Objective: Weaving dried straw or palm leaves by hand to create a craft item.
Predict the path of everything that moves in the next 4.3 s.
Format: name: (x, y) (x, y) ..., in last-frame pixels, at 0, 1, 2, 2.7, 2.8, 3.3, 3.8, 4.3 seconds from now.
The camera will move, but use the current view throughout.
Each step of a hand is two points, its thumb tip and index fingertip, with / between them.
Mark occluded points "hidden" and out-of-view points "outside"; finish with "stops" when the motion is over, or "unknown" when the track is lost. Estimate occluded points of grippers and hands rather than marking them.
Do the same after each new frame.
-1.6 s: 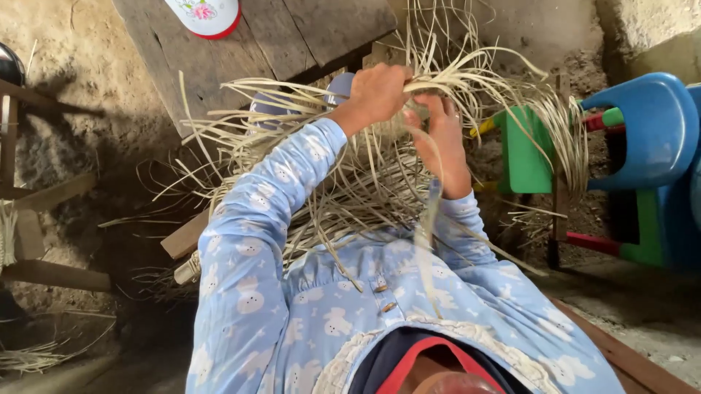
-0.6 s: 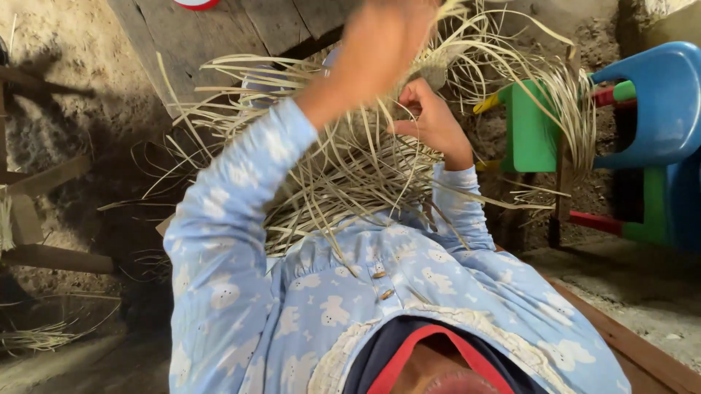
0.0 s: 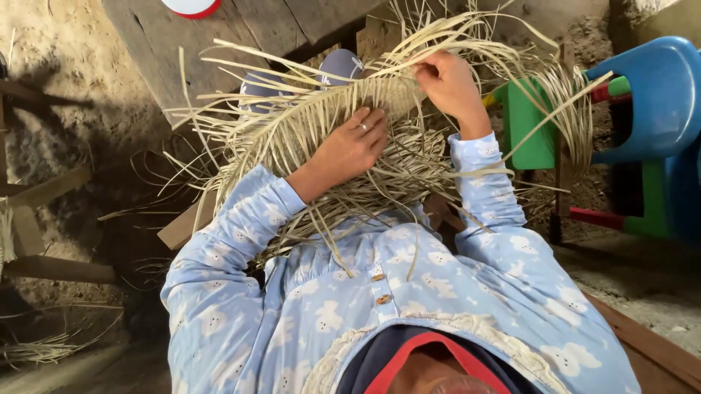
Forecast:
partly woven straw piece with loose strands: (323, 118) (325, 118) (341, 114) (317, 109) (318, 107) (304, 122) (324, 125) (331, 123)
left hand: (380, 139)/(385, 132) (393, 148)/(393, 149) (342, 60)/(349, 57) (390, 85)/(387, 73) (389, 87)/(390, 81) (348, 109)/(349, 83) (164, 40)/(176, 42) (352, 68)/(344, 87)
right hand: (420, 70)/(420, 81) (407, 74)/(412, 81) (408, 61)/(403, 56) (407, 75)/(405, 76) (413, 79)/(406, 76) (407, 79)/(403, 79) (396, 78)/(394, 75) (384, 74)/(385, 77)

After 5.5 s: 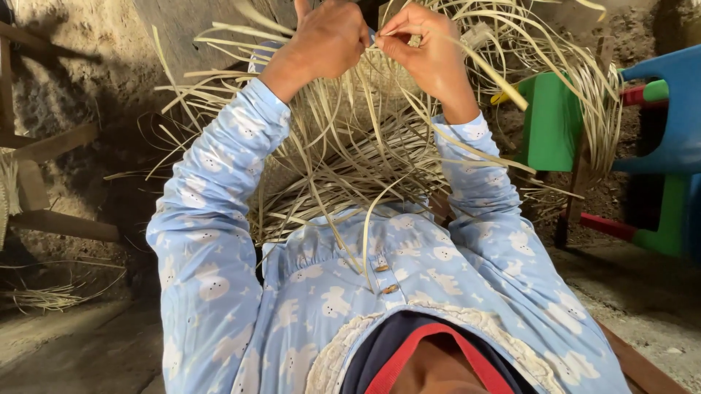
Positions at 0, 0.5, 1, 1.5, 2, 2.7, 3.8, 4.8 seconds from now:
partly woven straw piece with loose strands: (345, 104) (346, 104) (346, 107) (351, 110) (359, 110) (350, 115) (355, 108) (359, 108)
left hand: (361, 40)/(364, 56) (359, 41)/(364, 56) (370, 43)/(347, 55) (373, 46)/(361, 62) (372, 57)/(368, 66) (373, 52)/(370, 68) (384, 50)/(365, 65) (379, 58)/(360, 65)
right hand: (373, 40)/(382, 37) (380, 49)/(383, 69) (389, 69)/(385, 63) (384, 70)/(381, 68) (417, 36)/(415, 45) (392, 54)/(392, 57) (384, 70)/(380, 80) (400, 52)/(401, 53)

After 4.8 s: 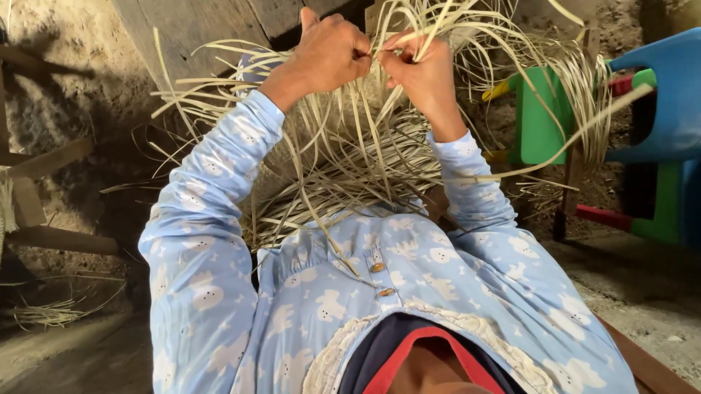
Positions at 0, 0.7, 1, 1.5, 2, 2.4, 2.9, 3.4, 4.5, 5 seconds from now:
left hand: (362, 62)/(344, 70) (375, 58)/(351, 69) (378, 57)/(355, 70) (369, 75)/(356, 80) (369, 61)/(346, 66) (380, 59)/(360, 68) (379, 60)/(363, 68) (381, 59)/(363, 64) (383, 61)/(360, 69) (389, 57)/(371, 56)
right hand: (381, 56)/(382, 57) (409, 84)/(407, 79) (384, 78)/(377, 81) (395, 45)/(393, 51) (387, 52)/(387, 61) (382, 84)/(376, 82) (414, 93)/(403, 77) (382, 77)/(378, 81) (391, 65)/(390, 65) (385, 78)/(382, 70)

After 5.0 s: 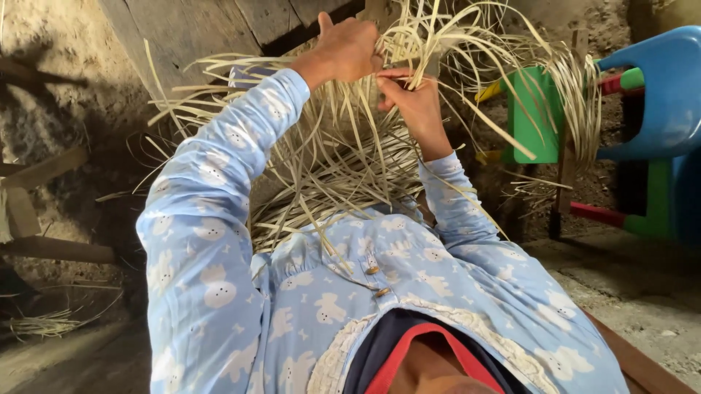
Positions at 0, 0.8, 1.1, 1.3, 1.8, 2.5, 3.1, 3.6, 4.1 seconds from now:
left hand: (382, 59)/(364, 58) (388, 50)/(368, 55) (387, 52)/(367, 49) (390, 60)/(370, 57) (384, 67)/(374, 71) (391, 51)/(367, 55) (390, 59)/(373, 58) (391, 71)/(377, 62) (394, 62)/(376, 55)
right hand: (379, 79)/(376, 72) (399, 70)/(399, 64) (390, 75)/(386, 76) (385, 76)/(388, 77) (418, 42)/(415, 53) (389, 84)/(386, 82) (397, 74)/(395, 84) (423, 39)/(417, 54) (405, 53)/(416, 71)

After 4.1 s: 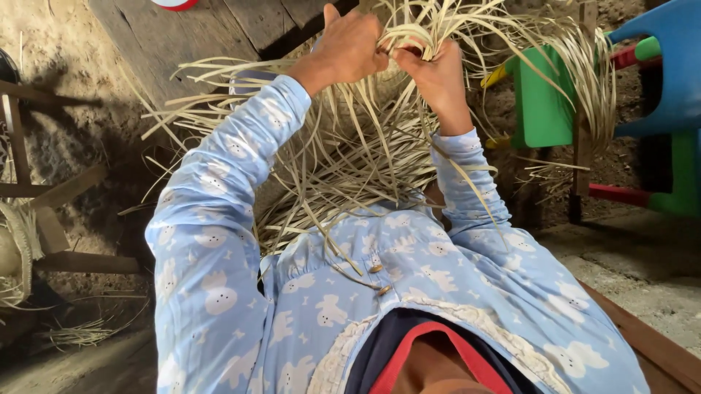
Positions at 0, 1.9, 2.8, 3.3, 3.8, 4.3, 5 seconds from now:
partly woven straw piece with loose strands: (350, 106) (337, 103) (327, 121) (320, 118) (330, 126) (353, 134) (308, 122)
right hand: (394, 47)/(407, 65) (373, 82)/(371, 83) (394, 69)/(396, 69) (410, 52)/(401, 58) (321, 59)/(299, 22) (409, 62)/(406, 55) (400, 72)/(397, 70)

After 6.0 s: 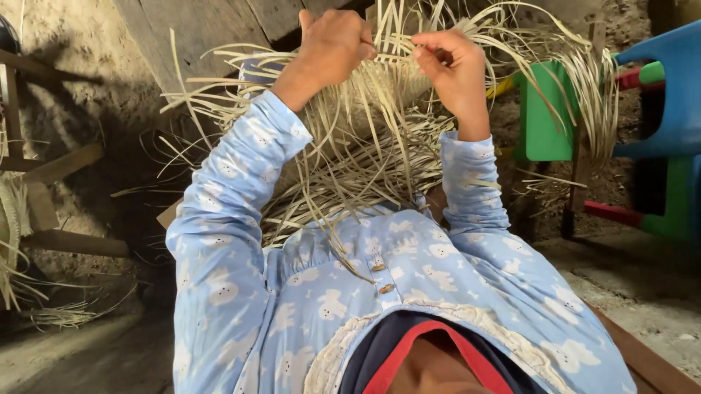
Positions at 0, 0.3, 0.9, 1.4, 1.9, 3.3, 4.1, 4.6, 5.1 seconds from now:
left hand: (378, 51)/(366, 63) (369, 52)/(357, 68) (359, 53)/(338, 71) (331, 49)/(334, 65) (339, 43)/(329, 63) (351, 54)/(342, 77) (360, 53)/(356, 70) (371, 53)/(356, 68) (372, 51)/(355, 67)
right hand: (415, 49)/(413, 39) (417, 38)/(412, 33) (399, 30)/(400, 35) (374, 44)/(368, 39) (359, 45)/(363, 42) (375, 67)/(373, 81) (375, 50)/(373, 49) (370, 74)/(368, 74) (375, 67)/(372, 90)

